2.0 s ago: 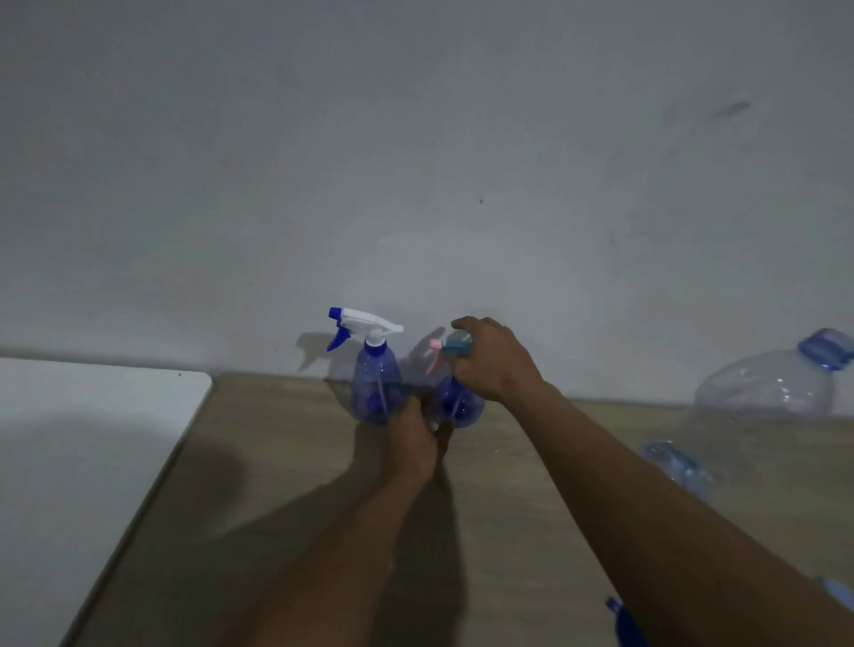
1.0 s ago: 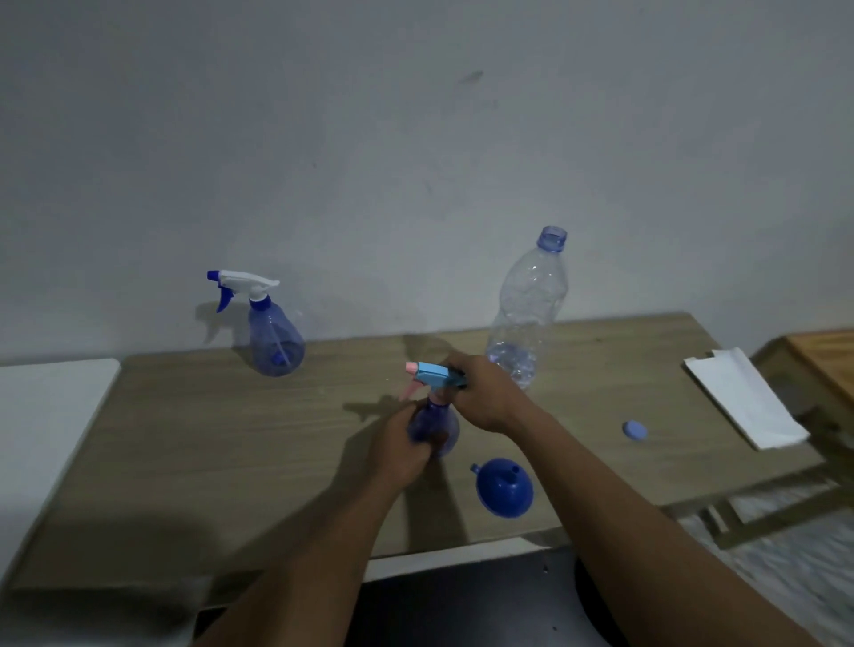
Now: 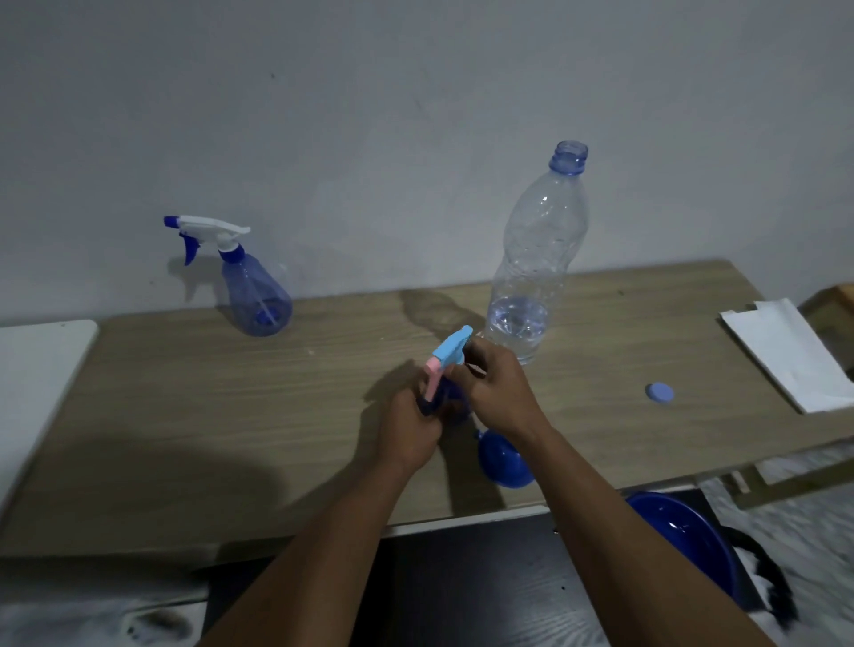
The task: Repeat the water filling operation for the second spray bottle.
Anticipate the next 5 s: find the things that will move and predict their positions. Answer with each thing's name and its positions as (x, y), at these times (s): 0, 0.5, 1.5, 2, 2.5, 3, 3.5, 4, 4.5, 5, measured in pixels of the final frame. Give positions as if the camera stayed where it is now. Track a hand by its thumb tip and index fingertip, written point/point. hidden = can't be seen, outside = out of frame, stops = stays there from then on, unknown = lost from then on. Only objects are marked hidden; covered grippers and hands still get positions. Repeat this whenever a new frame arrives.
light blue and pink spray head: (450, 351) (455, 356) (461, 351) (461, 350) (460, 352) (459, 345) (454, 346) (461, 330) (532, 242) (557, 384)
left hand: (453, 408)/(447, 402) (451, 413)/(454, 372) (454, 409)/(454, 367) (455, 409)/(455, 366) (451, 408)/(452, 373) (459, 406)/(451, 375) (445, 409)/(453, 379) (461, 405)/(453, 382) (442, 398)/(450, 398) (459, 412)/(455, 395)
right hand: (448, 365)/(442, 355) (446, 373)/(449, 347) (462, 388)/(467, 322) (457, 389)/(462, 313) (449, 365)/(447, 352) (472, 379)/(456, 334) (445, 387)/(449, 313) (438, 362)/(456, 300) (475, 276)/(516, 207) (542, 399)/(555, 359)

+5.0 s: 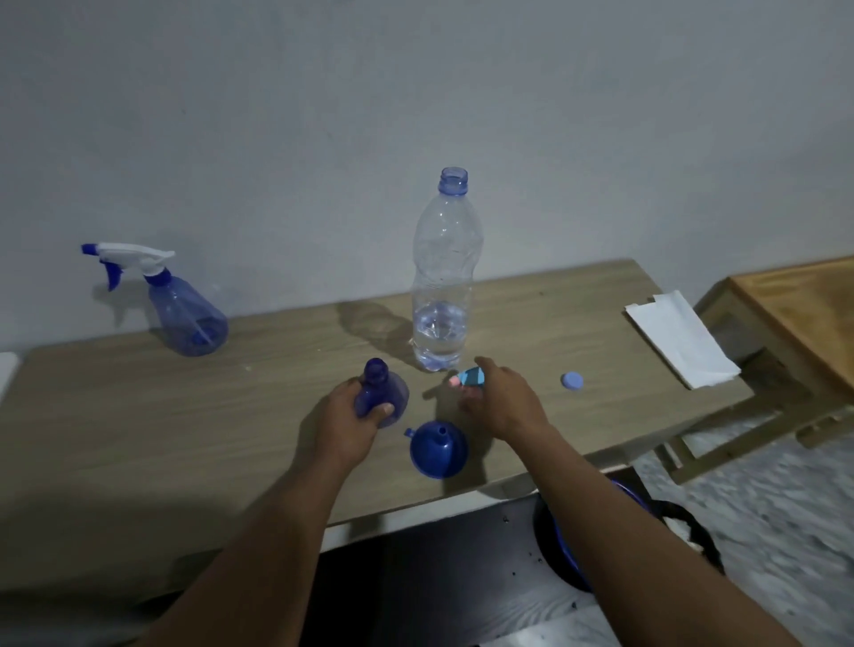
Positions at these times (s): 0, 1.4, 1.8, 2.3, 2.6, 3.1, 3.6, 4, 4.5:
small round blue spray bottle: (380, 394) (380, 394) (381, 394) (379, 398) (379, 402) (383, 396) (400, 397) (402, 401) (394, 408)
light blue and pink spray head: (468, 379) (474, 397) stops
blue plastic funnel: (438, 448) (433, 376) (374, 328) (365, 336) (371, 348) stops
large clear plastic water bottle: (446, 271) (446, 271) (446, 271) (446, 271) (446, 271) (446, 271) (442, 268) (443, 275) (494, 299)
left hand: (388, 412)/(381, 396) (389, 406)/(373, 379) (388, 405)/(372, 379) (388, 402)/(375, 377) (379, 412)/(378, 385) (408, 391)/(331, 353) (409, 358)/(342, 322) (406, 361)/(365, 329) (406, 358)/(366, 331)
right hand: (464, 394)/(476, 357) (423, 394)/(415, 337) (371, 351)/(390, 279) (365, 372)/(383, 303) (365, 380)/(386, 316) (425, 308)/(450, 265) (427, 256)/(465, 193) (413, 273)/(402, 195) (454, 321)/(397, 277)

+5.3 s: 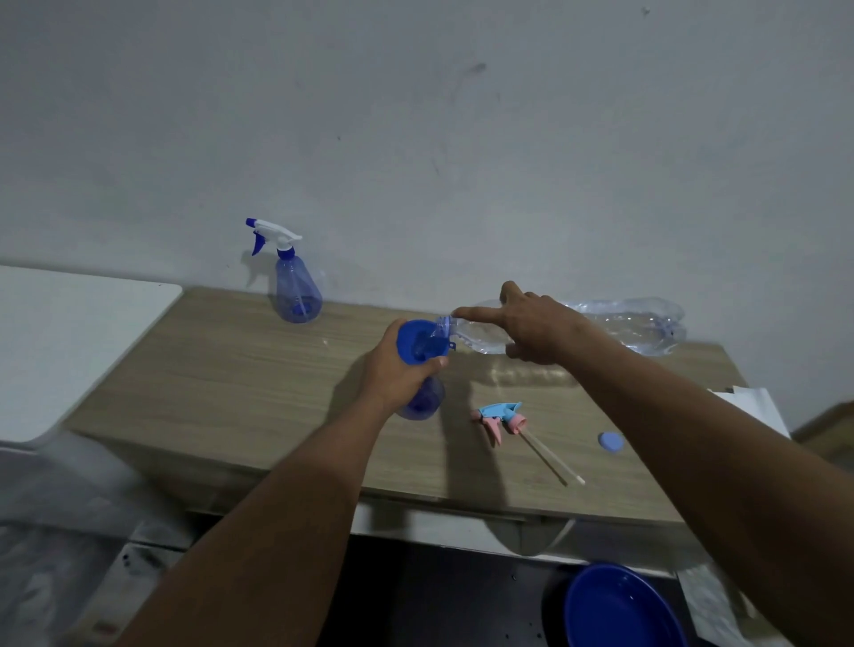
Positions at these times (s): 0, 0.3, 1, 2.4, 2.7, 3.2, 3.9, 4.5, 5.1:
blue plastic funnel: (422, 341) (422, 341) (421, 342) (415, 342) (407, 344) (430, 328) (456, 413) (437, 450) (438, 451)
large clear plastic water bottle: (567, 328) (568, 326) (506, 301) (503, 288) stops
left hand: (446, 359)/(422, 328) (447, 360)/(423, 326) (444, 361)/(422, 326) (434, 384)/(408, 360) (422, 387)/(418, 379) (424, 388)/(420, 374) stops
right hand: (505, 340)/(456, 298) (505, 341)/(457, 299) (493, 296)/(479, 235) (412, 344)/(423, 290) (402, 368)/(407, 311) (416, 356)/(428, 307) (438, 428)/(463, 396) (447, 454)/(456, 412) (497, 428)/(492, 402)

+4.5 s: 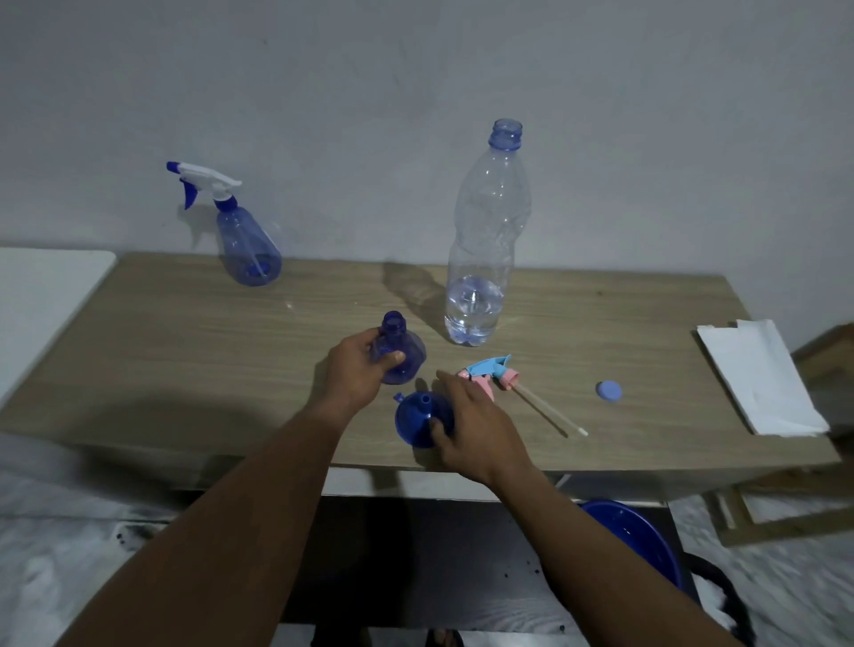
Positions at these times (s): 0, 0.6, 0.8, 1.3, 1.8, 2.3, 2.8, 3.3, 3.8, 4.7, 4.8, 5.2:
light blue and pink spray head: (490, 371) (484, 372) (490, 362) (400, 174) (360, 226) (352, 283) (353, 281) (354, 288) (361, 288) (378, 285) stops
left hand: (400, 358)/(394, 333) (402, 359)/(395, 332) (403, 358)/(396, 333) (399, 355)/(392, 338) (395, 355)/(387, 334) (390, 357)/(389, 350) (392, 355)/(391, 350) (385, 359)/(390, 351) (388, 359)/(393, 347) (385, 360)/(393, 354) (381, 365)/(394, 357) (381, 360)/(394, 350)
right hand: (432, 423)/(440, 375) (487, 388)/(480, 359) (490, 376)/(492, 350) (411, 201)/(423, 183) (378, 249)/(390, 230) (374, 309)/(384, 295) (378, 312)/(386, 297) (378, 317)/(386, 305) (386, 324)/(384, 314) (384, 322)/(393, 313) (380, 322)/(396, 307) (381, 319)/(393, 316)

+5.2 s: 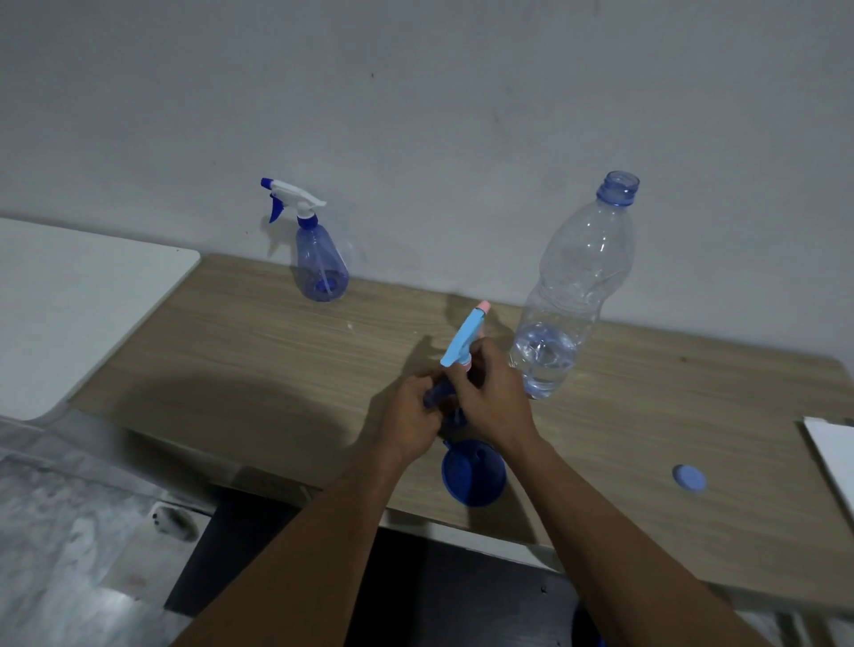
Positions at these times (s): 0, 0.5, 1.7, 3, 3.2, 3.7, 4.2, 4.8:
left hand: (438, 402)/(452, 393) (437, 402)/(454, 384) (431, 406)/(454, 387) (432, 407)/(452, 390) (438, 401)/(453, 388) (437, 401)/(451, 381) (444, 397)/(460, 377) (435, 401)/(444, 400)

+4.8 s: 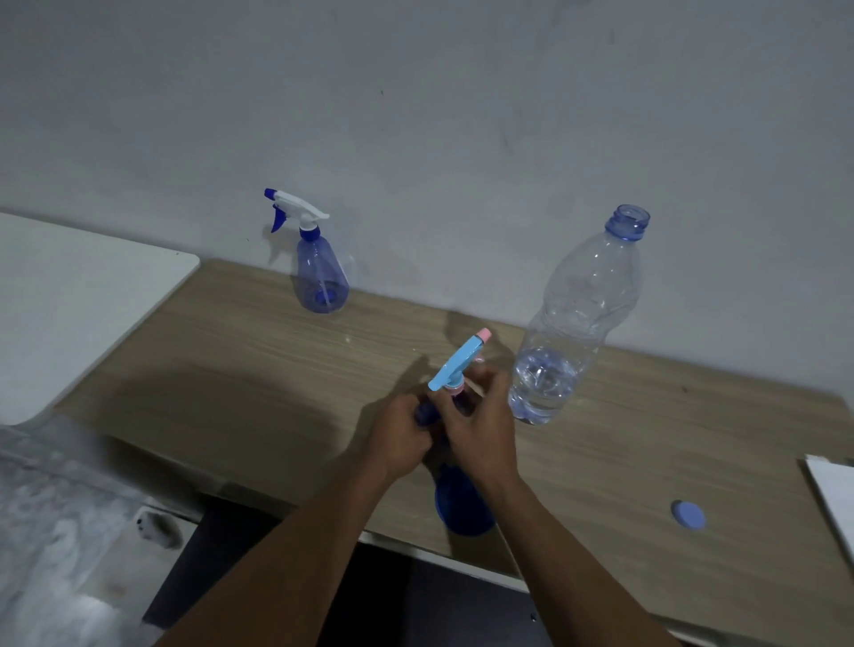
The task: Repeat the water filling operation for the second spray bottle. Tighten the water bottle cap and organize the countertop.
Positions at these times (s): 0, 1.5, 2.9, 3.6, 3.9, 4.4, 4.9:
small round blue spray bottle: (431, 415) (401, 526) (398, 308) stops
light blue and pink spray head: (459, 363) (326, 426) (392, 254) stops
left hand: (432, 426)/(440, 426) (188, 441)/(159, 409) (391, 314)/(390, 291) (375, 319)/(373, 307) (409, 336)/(413, 318) (561, 357)/(538, 285) (588, 360)/(558, 305)
right hand: (435, 387)/(461, 368) (292, 454)/(326, 456) (404, 265)/(399, 257) (414, 273)/(423, 251) (441, 333)/(456, 328) (617, 450)/(644, 440) (689, 517)/(685, 505)

